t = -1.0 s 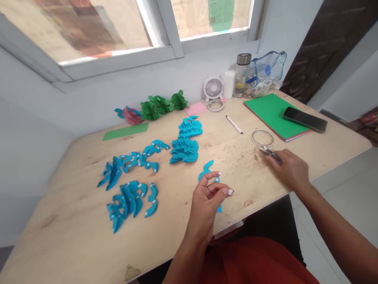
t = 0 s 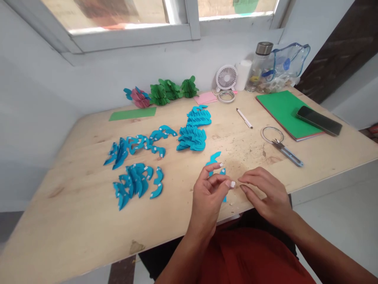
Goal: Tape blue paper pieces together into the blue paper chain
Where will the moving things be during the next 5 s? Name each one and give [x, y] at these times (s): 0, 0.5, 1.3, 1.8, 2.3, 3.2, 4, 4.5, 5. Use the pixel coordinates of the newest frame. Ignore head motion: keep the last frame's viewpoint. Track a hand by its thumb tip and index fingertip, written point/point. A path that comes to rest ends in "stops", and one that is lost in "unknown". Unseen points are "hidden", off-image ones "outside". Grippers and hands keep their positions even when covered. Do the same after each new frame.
wavy blue paper piece: [223, 180] [223, 180] [223, 180] [223, 180] [223, 180] [221, 187] stops
small white tape piece: [233, 184] [234, 187] [233, 183] [231, 189] [227, 192] hidden hidden hidden hidden
left hand: [233, 180]/[222, 168] [235, 182]/[226, 169] [223, 177]/[219, 169] [227, 181]/[225, 171] [223, 180]/[219, 171] [211, 192]/[205, 183] [218, 197]/[211, 186] [212, 199]/[209, 186] [211, 195]/[208, 178]
right hand: [244, 188]/[237, 184] [242, 187]/[236, 189] [233, 185]/[236, 188] [229, 191]/[230, 194] [228, 194]/[227, 195] [227, 187]/[221, 172] [226, 190]/[221, 173] [228, 187]/[229, 167] [226, 189]/[227, 166]

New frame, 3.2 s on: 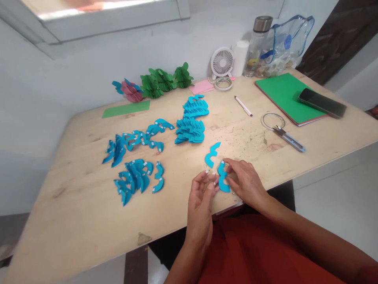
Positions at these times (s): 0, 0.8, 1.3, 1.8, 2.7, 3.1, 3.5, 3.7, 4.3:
wavy blue paper piece: [223, 177] [222, 180] [224, 177] [223, 179] [230, 169] [233, 168] [231, 167] stops
left hand: [212, 182]/[206, 174] [220, 187]/[213, 177] [214, 189]/[210, 177] [213, 186]/[209, 169] [220, 177]/[213, 159] [222, 177]/[213, 159] [219, 179]/[209, 161] stops
right hand: [229, 177]/[222, 162] [228, 179]/[221, 163] [229, 177]/[230, 157] [227, 179]/[228, 156] [233, 172]/[232, 175] stops

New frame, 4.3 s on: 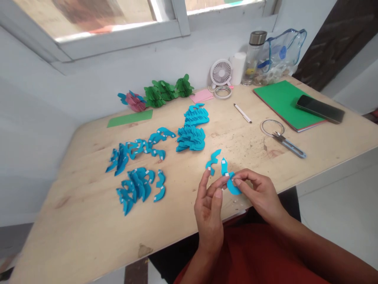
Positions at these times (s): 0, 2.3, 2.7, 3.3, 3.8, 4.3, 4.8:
wavy blue paper piece: [229, 177] [231, 180] [231, 184] [221, 195] [223, 191] [225, 196] [226, 190]
right hand: [235, 180]/[233, 183] [232, 180]/[231, 182] [231, 183]/[231, 186] [236, 181]/[236, 168] [231, 179]/[228, 161] [226, 181]/[225, 163] [228, 178]/[228, 161]

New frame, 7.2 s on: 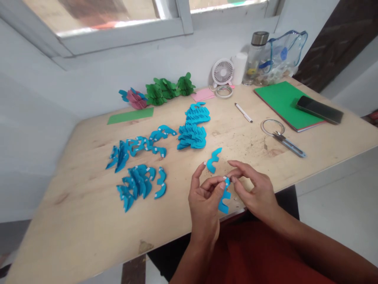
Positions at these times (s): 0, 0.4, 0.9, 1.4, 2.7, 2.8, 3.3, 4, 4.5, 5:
wavy blue paper piece: [225, 196] [224, 195] [222, 197] [219, 202] [213, 202] [215, 199] [227, 186] [221, 203] [226, 199] [229, 198]
left hand: [227, 181]/[204, 165] [225, 181]/[204, 164] [226, 182]/[205, 162] [229, 187]/[214, 161] [224, 188]/[210, 161] [222, 186]/[207, 160] [222, 189]/[216, 170] [222, 183]/[216, 168] [229, 188]/[213, 167] [228, 187]/[212, 168]
right hand: [235, 179]/[228, 164] [234, 179]/[226, 165] [233, 180]/[219, 168] [236, 187]/[219, 175] [241, 190]/[231, 170] [238, 186]/[232, 168] [230, 177]/[230, 166] [235, 185]/[228, 167] [235, 177]/[229, 161] [236, 179]/[231, 164]

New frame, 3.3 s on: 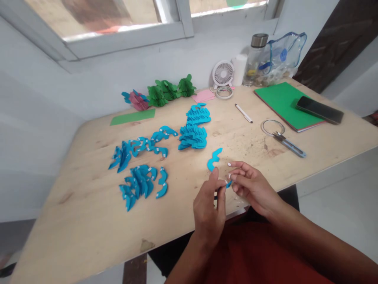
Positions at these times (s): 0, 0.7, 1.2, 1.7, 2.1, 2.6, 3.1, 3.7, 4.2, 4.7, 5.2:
wavy blue paper piece: [227, 185] [222, 202] [226, 198] [229, 196] [231, 199] [230, 192] [229, 194] [229, 193] [229, 192] [229, 188] [226, 190]
left hand: [222, 189]/[216, 169] [223, 182]/[217, 168] [229, 187]/[213, 167] [229, 186]/[213, 167] [231, 186]/[214, 167] [231, 184]/[215, 167] [230, 184]/[215, 166] [229, 182]/[215, 165] [228, 182]/[215, 163] [226, 181]/[215, 162] [223, 179]/[211, 163]
right hand: [230, 176]/[230, 166] [235, 184]/[228, 167] [235, 177]/[230, 160] stops

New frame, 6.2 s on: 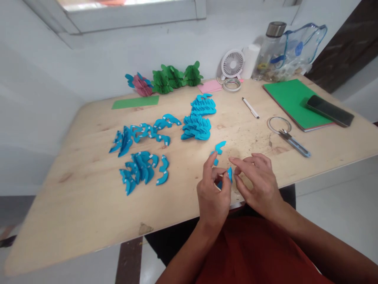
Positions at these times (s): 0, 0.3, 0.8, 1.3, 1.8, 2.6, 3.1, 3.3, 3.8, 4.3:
left hand: [225, 174]/[217, 153] [227, 175]/[219, 153] [227, 176]/[220, 153] [227, 174]/[219, 154] [226, 174]/[218, 153] [228, 175]/[220, 154] [229, 177]/[221, 154] [229, 177]/[222, 154] [229, 180]/[226, 155] [228, 180]/[226, 156]
right hand: [239, 173]/[228, 158] [237, 173]/[227, 158] [239, 176]/[228, 160] [237, 174]/[229, 159] [238, 173]/[229, 158] [237, 176]/[227, 159] [237, 176]/[228, 158] [237, 177]/[228, 159] [238, 180]/[227, 161] [235, 180]/[226, 161]

